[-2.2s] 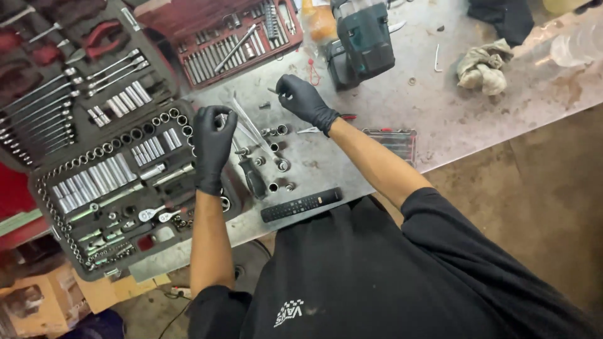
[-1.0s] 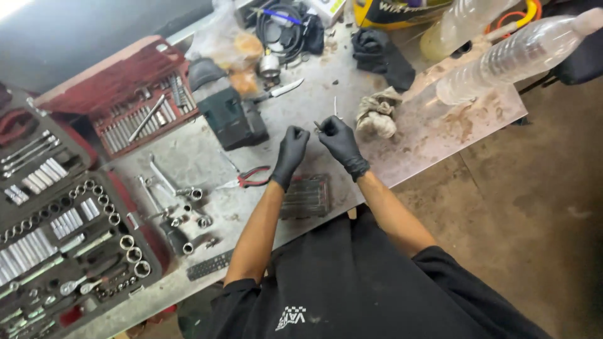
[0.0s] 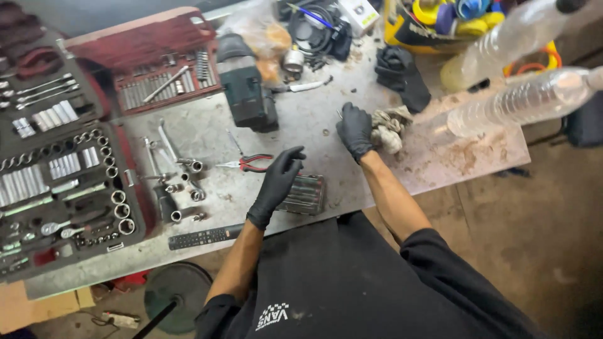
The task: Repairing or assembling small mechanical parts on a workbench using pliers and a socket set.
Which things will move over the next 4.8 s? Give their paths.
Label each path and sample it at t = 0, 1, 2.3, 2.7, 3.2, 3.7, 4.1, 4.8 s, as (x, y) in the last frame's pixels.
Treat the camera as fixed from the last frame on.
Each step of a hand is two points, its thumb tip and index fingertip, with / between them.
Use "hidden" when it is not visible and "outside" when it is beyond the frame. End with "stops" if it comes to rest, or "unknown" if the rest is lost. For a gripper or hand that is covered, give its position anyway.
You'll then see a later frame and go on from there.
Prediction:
left hand: (298, 162)/(301, 147) (241, 177)/(248, 162) (25, 167)/(7, 135) outside (104, 175)/(106, 159) (226, 164)/(232, 150) (246, 144)/(243, 144) (187, 69)/(184, 62)
right hand: (341, 123)/(346, 113) (335, 124)/(347, 121) outside outside (221, 168)/(216, 161) (259, 170)/(257, 161) (282, 172)/(278, 163) (257, 171)/(253, 165)

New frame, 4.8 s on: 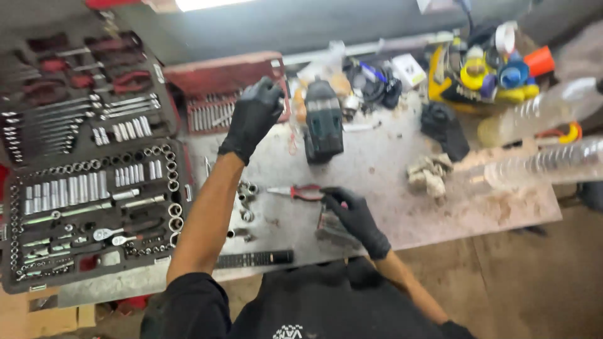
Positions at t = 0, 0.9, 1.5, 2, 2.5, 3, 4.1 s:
clear precision screwdriver case: (335, 228) (335, 228) (335, 228) (335, 228) (346, 216) (341, 216) (316, 226)
left hand: (277, 100)/(278, 93) outside outside (498, 61)/(516, 51) (383, 215)/(389, 203) (356, 238)/(367, 215) (268, 248)/(258, 228)
right hand: (328, 195)/(323, 189) (400, 133)/(397, 123) (434, 152)/(432, 137) (502, 144)/(508, 129) (438, 131)/(432, 126) (380, 134)/(374, 131) (297, 194)/(292, 178)

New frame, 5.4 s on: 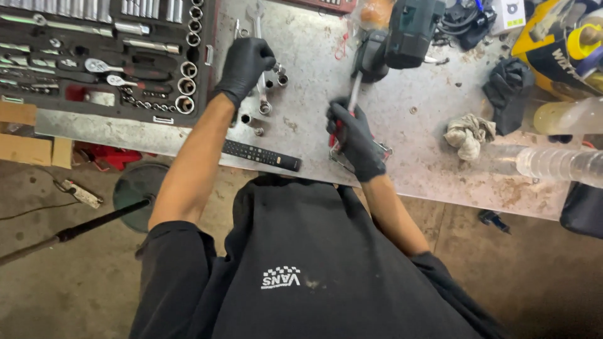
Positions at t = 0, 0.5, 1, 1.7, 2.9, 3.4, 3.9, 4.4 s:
red-handled needle-nose pliers: (344, 118) (310, 131) (260, 85) (241, 46) (222, 134) (255, 145) (228, 138) (243, 129)
bunch of chrome sockets: hidden (287, 131) (220, 116) hidden (230, 145) (266, 161) (230, 139) (247, 125)
short chrome socket: (282, 80) (282, 80) (282, 80) (282, 80) (282, 80) (282, 80) (276, 83) (270, 86)
left hand: (276, 63)/(277, 62) (297, 122)/(287, 98) (213, 91)/(216, 90) (254, 88)/(248, 89) (230, 118)/(235, 120) (263, 134)/(268, 137) (244, 135)/(237, 124) (262, 133)/(252, 107)
right hand: (334, 107)/(336, 104) (297, 125)/(286, 125) (247, 91)/(251, 74) (246, 53)/(252, 54) (258, 141)/(261, 129) (262, 139)/(273, 131) (275, 97)/(270, 64) (261, 98)/(262, 83)

